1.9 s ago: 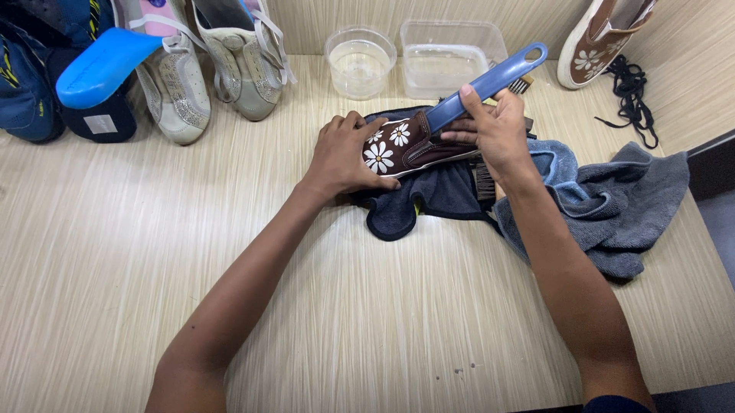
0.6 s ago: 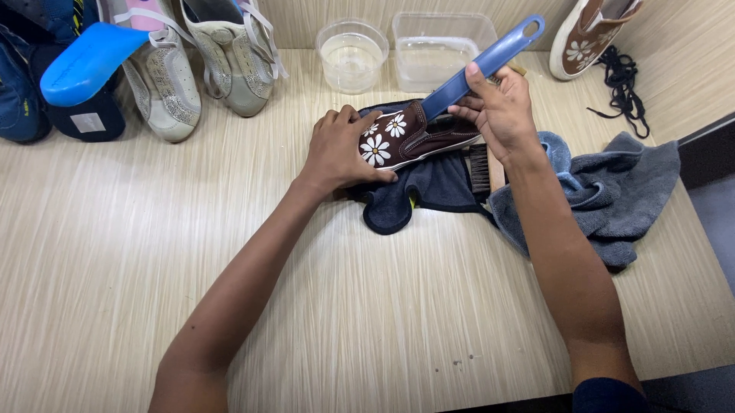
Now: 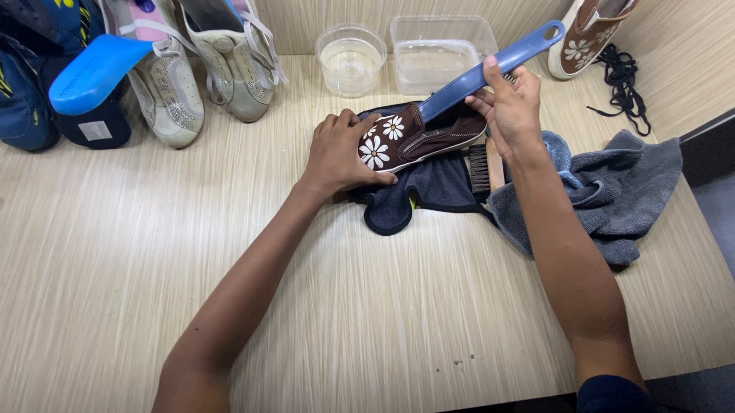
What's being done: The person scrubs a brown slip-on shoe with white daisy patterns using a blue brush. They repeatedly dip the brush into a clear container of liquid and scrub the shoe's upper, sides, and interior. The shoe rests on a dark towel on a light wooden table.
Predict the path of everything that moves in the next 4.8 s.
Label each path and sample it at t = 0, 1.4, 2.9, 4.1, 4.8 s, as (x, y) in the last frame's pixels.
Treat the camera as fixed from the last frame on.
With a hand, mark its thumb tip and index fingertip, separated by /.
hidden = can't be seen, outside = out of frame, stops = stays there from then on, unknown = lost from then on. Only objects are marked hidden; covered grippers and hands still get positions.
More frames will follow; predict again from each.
blue long-handled brush: (482, 75) (474, 71) (493, 36) (508, 35) (490, 50)
right hand: (488, 57)/(492, 68) (468, 64)/(467, 73) (516, 28)/(524, 33) (543, 24)/(543, 42) (524, 34)/(532, 46)

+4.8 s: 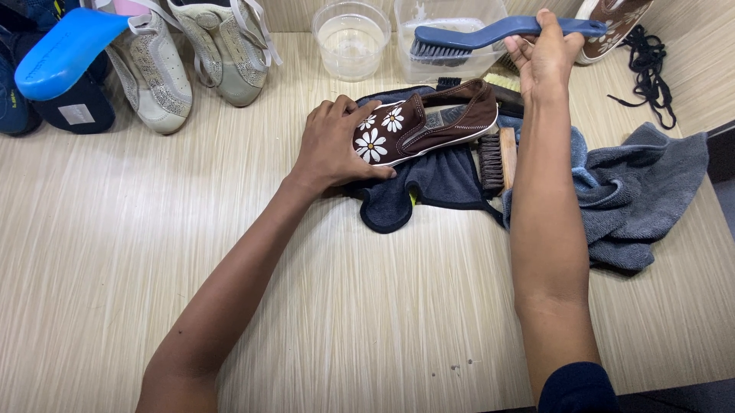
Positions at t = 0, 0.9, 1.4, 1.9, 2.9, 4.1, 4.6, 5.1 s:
blue long-handled brush: (505, 30) (514, 15) (531, 12) (527, 27) (490, 75) (477, 69) (495, 60) (511, 46)
left hand: (394, 175)/(376, 101) (454, 141)/(432, 59) (455, 140)/(428, 58) (425, 121)/(421, 111) (413, 178)/(389, 91) (419, 173)/(377, 103) (418, 173)/(377, 104) (405, 173)/(381, 93)
right hand: (545, 12)/(553, 25) (553, 5)/(553, 19) (542, 3)/(557, 7) outside (484, 71)/(489, 73) (475, 55)/(489, 53) (498, 43)/(513, 43) (531, 21)/(549, 25)

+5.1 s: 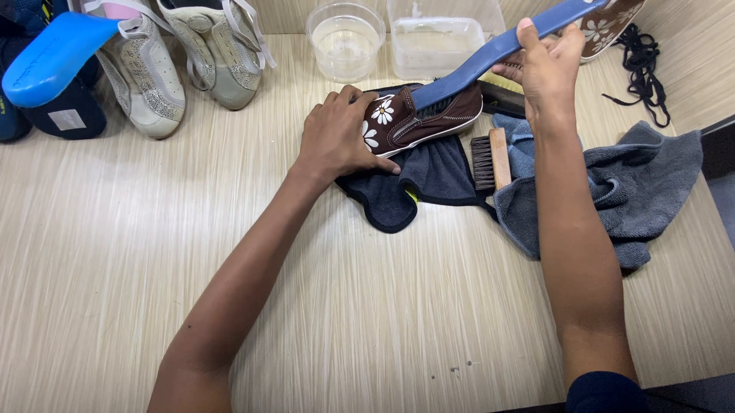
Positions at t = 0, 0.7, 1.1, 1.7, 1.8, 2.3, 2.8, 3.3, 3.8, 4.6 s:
blue long-handled brush: (505, 46) (479, 53) (479, 54) (482, 50) (488, 48) (501, 41) (499, 56) (467, 63) (465, 69) (492, 60)
brown slip-on shoe with daisies: (404, 120) (361, 121) (362, 120) (362, 120) (362, 120) (393, 110) stops
dark navy towel: (413, 164) (382, 164) (373, 159) (378, 160) (384, 154) stops
left hand: (401, 175)/(375, 94) (343, 171)/(342, 74) (463, 215)/(447, 163) (377, 230)/(388, 190) (378, 169)/(378, 147) (435, 136)/(403, 78) (431, 138)/(405, 65) (432, 146)/(407, 70) (426, 151)/(407, 74) (423, 152)/(395, 98)
right hand: (525, 21)/(542, 25) (492, 30)/(513, 25) (494, 32)/(512, 36) (499, 27)/(519, 23) (504, 23)/(524, 14) (502, 22)/(532, 9) (513, 33)/(539, 41) (460, 48)/(479, 54) (455, 61)/(467, 69) (503, 41)/(506, 61)

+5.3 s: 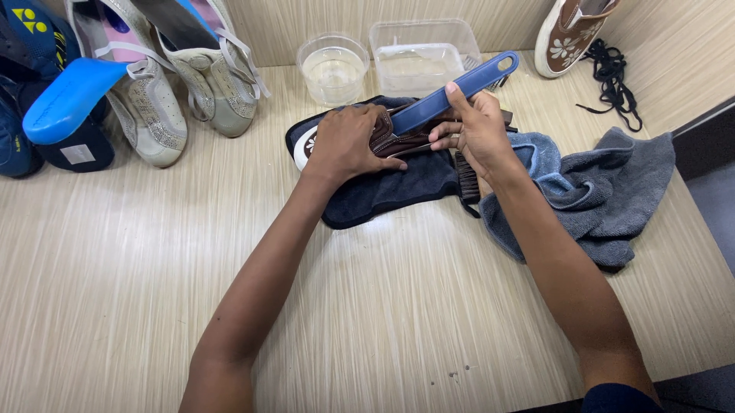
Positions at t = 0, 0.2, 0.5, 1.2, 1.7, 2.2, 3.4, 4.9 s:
blue long-handled brush: (442, 99) (444, 92) (447, 90) (438, 95) (430, 102) (452, 90) (441, 99) (461, 89)
right hand: (448, 84)/(441, 101) (458, 68)/(497, 60) (475, 61)/(513, 42) (468, 71)/(481, 63) (459, 78)/(475, 80) (498, 60)/(510, 63) (466, 83)/(472, 78) (482, 73)/(479, 65)

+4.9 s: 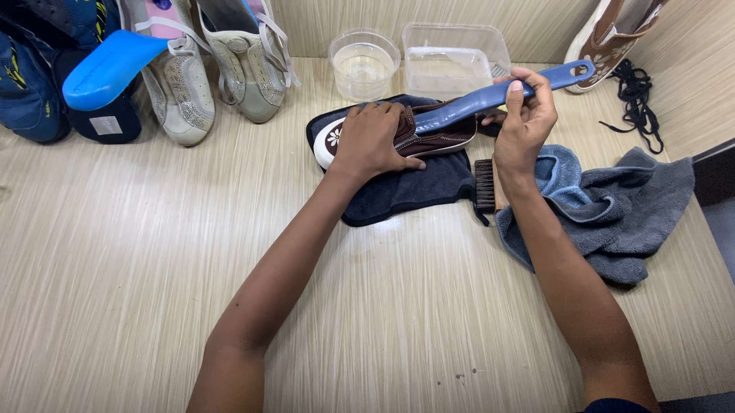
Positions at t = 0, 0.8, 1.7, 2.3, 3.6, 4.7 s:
blue long-handled brush: (494, 95) (496, 92) (491, 76) (490, 73) (474, 80) (512, 62)
brown slip-on shoe with daisies: (396, 132) (397, 132) (397, 133) (398, 135) (397, 135) (400, 148)
left hand: (426, 170)/(400, 119) (427, 169)/(401, 114) (427, 170)/(401, 116) (428, 170)/(402, 115) (431, 171)/(401, 106) (421, 161)/(421, 114)
right hand: (517, 81)/(514, 73) (507, 87)/(496, 80) (476, 78)/(483, 65) (473, 73)/(487, 72) (462, 79)/(489, 69) (491, 70)/(571, 9)

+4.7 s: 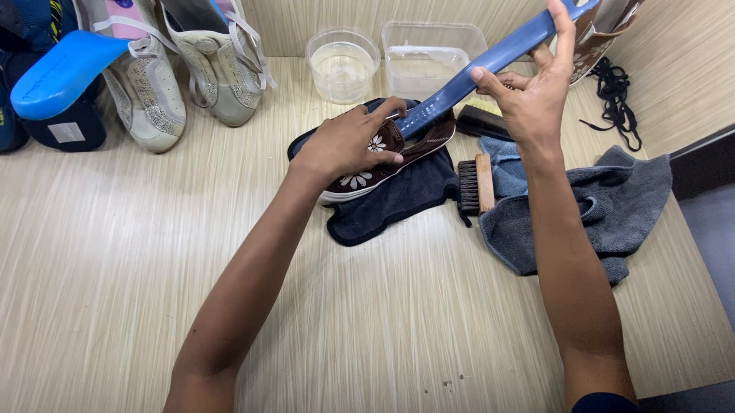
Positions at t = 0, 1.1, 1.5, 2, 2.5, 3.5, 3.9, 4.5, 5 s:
blue long-handled brush: (491, 60) (526, 82) (533, 67) (546, 72) (510, 70) (374, 154) (362, 163) (380, 155) (384, 161)
brown slip-on shoe with daisies: (381, 149) (383, 168) (383, 170) (393, 153) (380, 168) (376, 169) (382, 171) (389, 171) (388, 176)
left hand: (403, 162)/(402, 113) (406, 181)/(384, 159) (397, 165)/(403, 155) (375, 147)/(399, 149) (406, 154)/(407, 145) (366, 159)/(369, 159) (369, 230)/(371, 165) (382, 241)/(383, 158) (381, 246)/(383, 162)
right hand: (471, 68)/(550, 5) (548, 70)/(578, 35) (574, 43)/(624, 14) (610, 33)/(654, 10) (514, 34)/(606, 21) (363, 156)/(356, 154) (340, 198)/(347, 171) (351, 156)/(366, 163) (360, 145)/(376, 163)

